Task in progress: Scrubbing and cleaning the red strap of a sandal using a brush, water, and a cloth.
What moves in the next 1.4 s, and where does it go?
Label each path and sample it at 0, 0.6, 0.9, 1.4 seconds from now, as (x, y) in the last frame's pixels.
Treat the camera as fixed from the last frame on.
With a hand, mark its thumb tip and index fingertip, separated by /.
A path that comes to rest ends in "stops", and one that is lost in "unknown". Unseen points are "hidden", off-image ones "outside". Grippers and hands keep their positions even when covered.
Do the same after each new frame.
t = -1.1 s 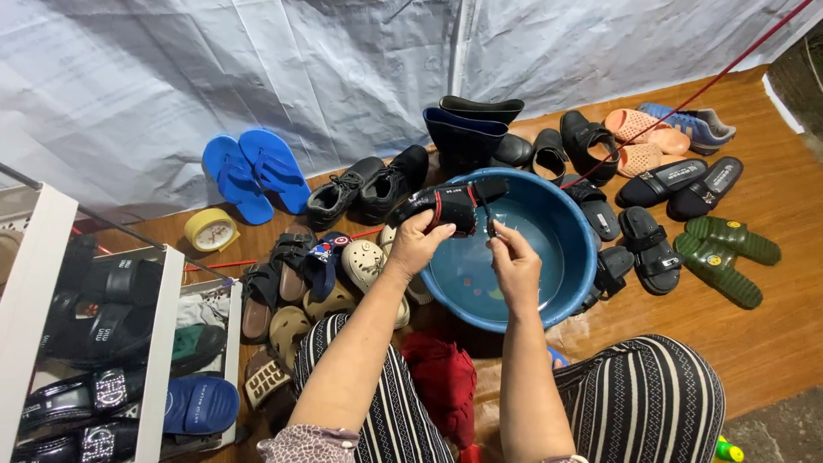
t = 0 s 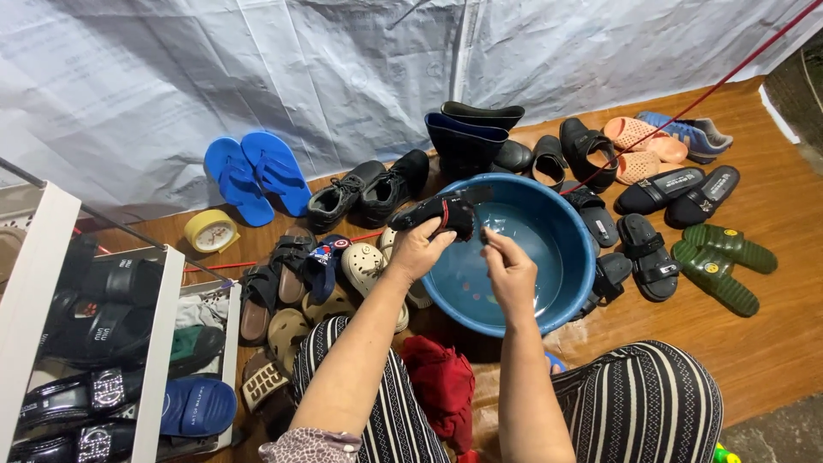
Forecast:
black toothbrush: (478, 223) (507, 222) (498, 222) (514, 220)
right hand: (489, 249)/(486, 230) (512, 248)/(511, 231) (504, 247)/(504, 230) (519, 247)/(519, 234)

